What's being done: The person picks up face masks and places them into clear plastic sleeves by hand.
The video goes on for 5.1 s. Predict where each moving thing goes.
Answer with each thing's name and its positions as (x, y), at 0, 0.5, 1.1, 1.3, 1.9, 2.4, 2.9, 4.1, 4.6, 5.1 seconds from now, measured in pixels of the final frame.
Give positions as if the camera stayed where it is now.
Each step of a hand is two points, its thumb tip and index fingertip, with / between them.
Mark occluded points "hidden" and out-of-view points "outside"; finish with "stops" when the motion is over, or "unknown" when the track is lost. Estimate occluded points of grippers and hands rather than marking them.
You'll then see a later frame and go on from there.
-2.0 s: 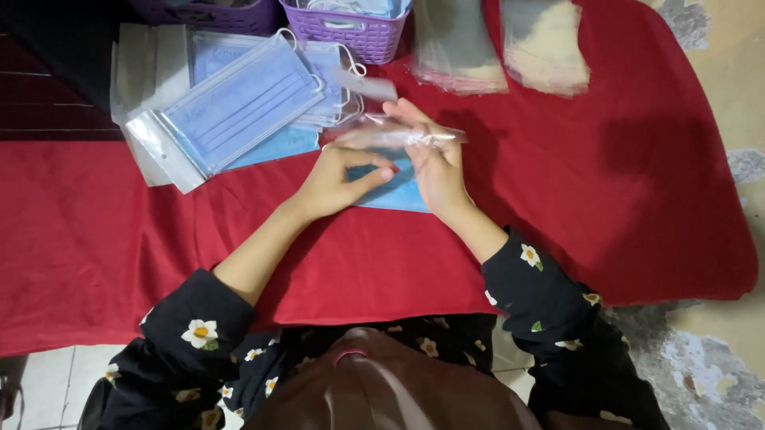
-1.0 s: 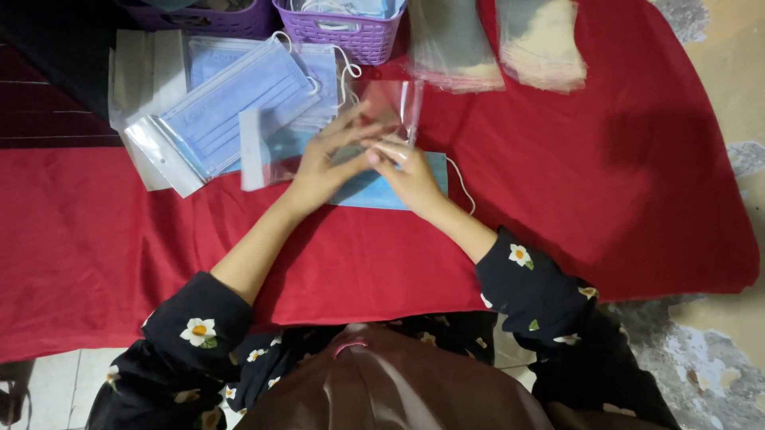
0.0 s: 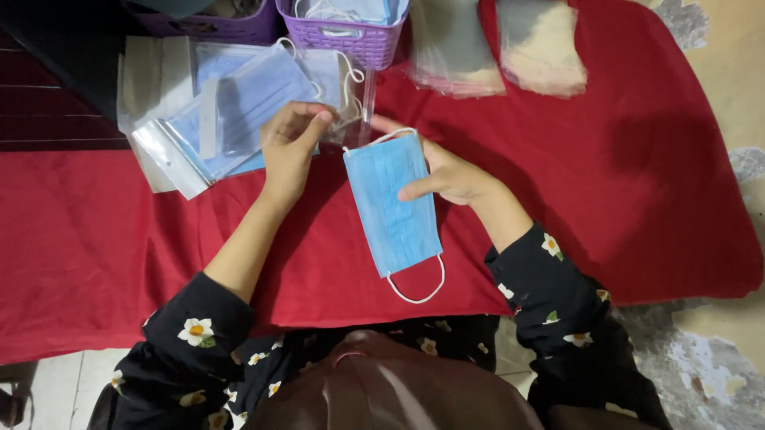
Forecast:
blue face mask: (393, 203) (402, 174) (406, 165) (402, 166) (393, 176) (383, 198) (382, 199) (360, 152) (325, 114) (331, 110)
clear plastic sleeve with white header: (289, 107) (306, 109) (294, 104) (299, 103) (313, 113) (317, 114) (329, 126) (347, 129) (311, 102) (309, 94)
left hand: (331, 109)/(327, 107) (340, 118)/(332, 121) (325, 109)/(323, 118) (335, 115)/(332, 122) (342, 131)/(349, 91) (345, 137)/(360, 95) (361, 152)/(375, 111) (370, 143)/(367, 124) (332, 115)/(319, 97) (380, 153)/(374, 127)
right hand: (392, 207)/(371, 121) (399, 134)/(397, 136) (403, 120)/(403, 127) (401, 119)/(405, 131) (389, 148)/(379, 149) (376, 163)/(363, 167) (368, 158)/(364, 174) (369, 151)/(372, 165) (380, 166)/(385, 175) (382, 154)/(387, 158)

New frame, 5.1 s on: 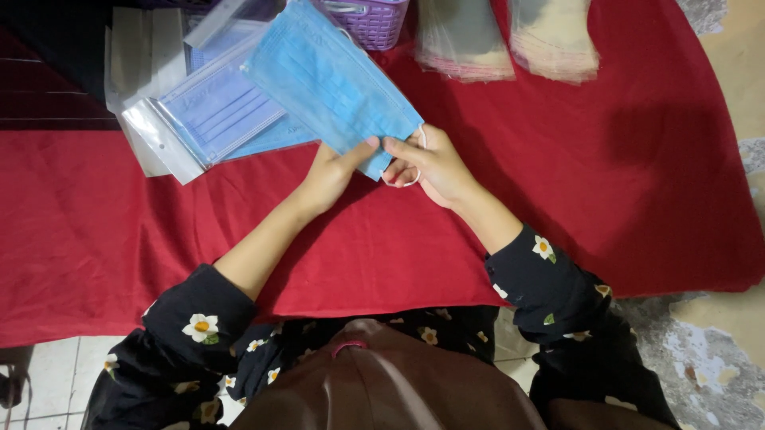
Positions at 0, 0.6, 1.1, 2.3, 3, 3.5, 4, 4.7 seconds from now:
blue face mask: (335, 91) (308, 91) (330, 102) (334, 106) (335, 99) (337, 95) (332, 86) (328, 85)
clear plastic sleeve with white header: (308, 74) (282, 84) (303, 92) (306, 95) (309, 88) (301, 76) (300, 67) (301, 68)
left hand: (383, 139)/(376, 112) (356, 122)/(352, 99) (370, 126)/(376, 154) (375, 136)/(372, 120) (399, 141)/(390, 121) (374, 141)/(369, 112) (379, 141)/(378, 114) (385, 134)/(376, 106)
right hand: (385, 140)/(389, 144) (399, 123)/(395, 123) (392, 134)/(394, 126) (391, 132)/(386, 144) (385, 138)/(384, 134) (389, 136)/(389, 134) (390, 135)/(382, 133) (390, 133)/(389, 139)

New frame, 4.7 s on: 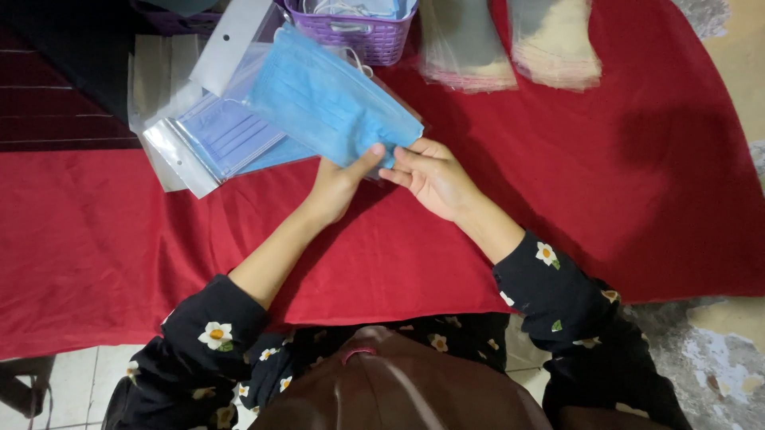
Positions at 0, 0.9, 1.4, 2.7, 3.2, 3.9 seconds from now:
blue face mask: (333, 102) (268, 73) (236, 74) stops
clear plastic sleeve with white header: (307, 86) (249, 79) (220, 73) stops
blue face mask: hidden hidden hidden outside (448, 70) (398, 184)
clear plastic sleeve with white header: hidden hidden hidden (486, 3) (486, 3) (481, 43)
left hand: (389, 146)/(380, 120) (307, 93)/(294, 88) (300, 96)/(218, 56) outside (377, 69)/(384, 45) (349, 160)/(362, 169)
right hand: (393, 145)/(393, 151) (417, 127)/(421, 95) (425, 118)/(421, 97) (450, 102)/(461, 76) (449, 101)/(461, 78) (456, 99)/(486, 61)

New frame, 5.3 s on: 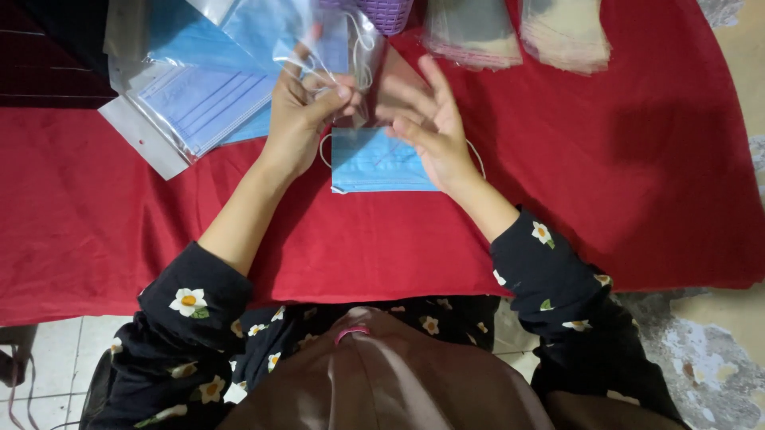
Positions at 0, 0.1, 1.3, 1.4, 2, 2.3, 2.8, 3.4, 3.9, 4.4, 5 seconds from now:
blue face mask: (388, 160) (388, 160) (388, 160) (388, 160) (394, 192) (393, 194) (408, 201) (409, 203) (413, 150) (414, 137) (399, 149)
clear plastic sleeve with white header: (323, 54) (332, 59) (337, 74) (341, 79) (288, 60) (283, 59) (287, 59) (282, 60) (281, 55) (291, 58) (334, 69)
left hand: (348, 90)/(316, 27) (353, 93)/(322, 34) (377, 129)/(342, 43) (381, 127)/(350, 47) (345, 85)/(287, 18) (340, 83)/(278, 19) (341, 82)/(279, 21) (341, 82)/(279, 19) (341, 83)/(275, 20) (350, 91)/(284, 19) (359, 99)/(294, 22)
right hand: (397, 122)/(425, 60) (386, 126)/(399, 84) (394, 115)/(396, 116) (393, 117)/(395, 115) (393, 157)/(386, 119) (359, 182)/(357, 134) (395, 170)/(366, 119) (397, 170)/(396, 161) (416, 105)/(414, 92) (427, 92)/(421, 79) (414, 105)/(401, 99)

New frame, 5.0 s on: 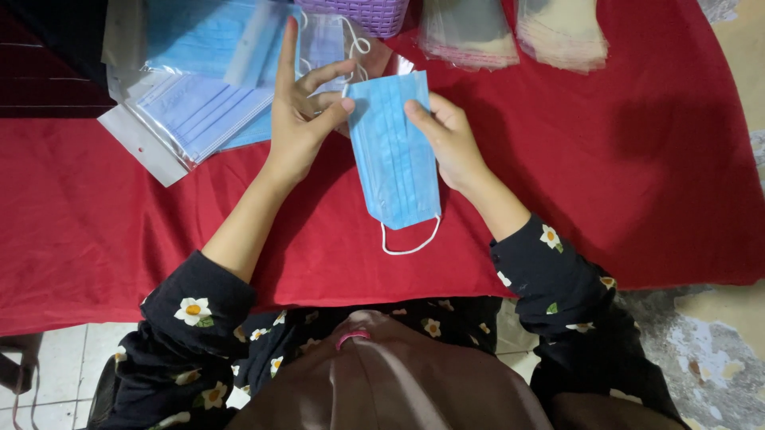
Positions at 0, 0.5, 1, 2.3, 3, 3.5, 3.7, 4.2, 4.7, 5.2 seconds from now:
blue face mask: (393, 149) (386, 163) (384, 172) (348, 97) (357, 98) (359, 97) (358, 100) (361, 102) (350, 90) (362, 90)
clear plastic sleeve with white header: (320, 72) (319, 80) (324, 76) (300, 73) (311, 76) (314, 76) (313, 78) (321, 80) (314, 76) (326, 76)
left hand: (352, 101)/(287, 25) (356, 105)/(296, 28) (359, 117)/(316, 34) (295, 66)/(201, 20) (322, 81)/(250, 15) (334, 84)/(257, 23) (336, 86)/(257, 21) (348, 93)/(274, 31) (330, 85)/(253, 30) (352, 88)/(295, 34)
right hand: (408, 105)/(396, 100) (391, 120)/(401, 140) (383, 131)/(370, 135) (393, 119)/(380, 110) (401, 113)/(398, 121) (390, 127)/(392, 115) (387, 132)/(392, 124) (387, 129)/(392, 119) (376, 144)/(380, 108) (379, 136)/(393, 111)

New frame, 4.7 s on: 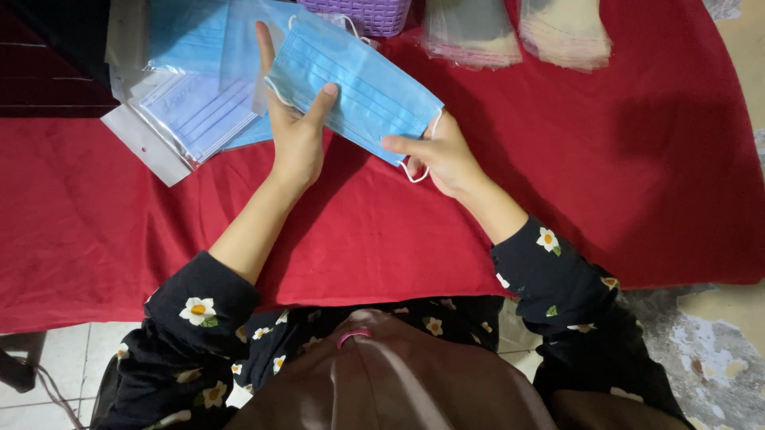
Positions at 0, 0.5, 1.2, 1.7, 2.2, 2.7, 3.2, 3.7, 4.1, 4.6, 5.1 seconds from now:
blue face mask: (354, 88) (365, 89) (357, 93) (356, 100) (360, 78) (372, 64) (374, 67) (356, 65) (335, 57) (350, 67) (358, 71)
clear plastic sleeve with white header: (318, 74) (329, 75) (322, 77) (321, 82) (332, 66) (308, 41) (337, 53) (332, 54) (303, 50) (318, 56) (329, 59)
left hand: (334, 84)/(256, 28) (356, 87)/(299, 32) (330, 81)/(308, 48) (323, 68)/(321, 48) (369, 90)/(352, 85) (349, 84)/(242, 14) (370, 108)/(345, 73) (360, 120)/(354, 121) (349, 99)/(329, 83) (358, 116)/(347, 106) (377, 113)/(371, 105)
right hand: (380, 143)/(383, 106) (383, 134)/(397, 109) (385, 150)/(418, 66) (379, 158)/(416, 63) (388, 131)/(422, 72) (415, 103)/(417, 77) (400, 115)/(422, 83) (403, 109)/(424, 72) (414, 106)/(421, 93) (401, 114)/(401, 106) (404, 113)/(402, 112)

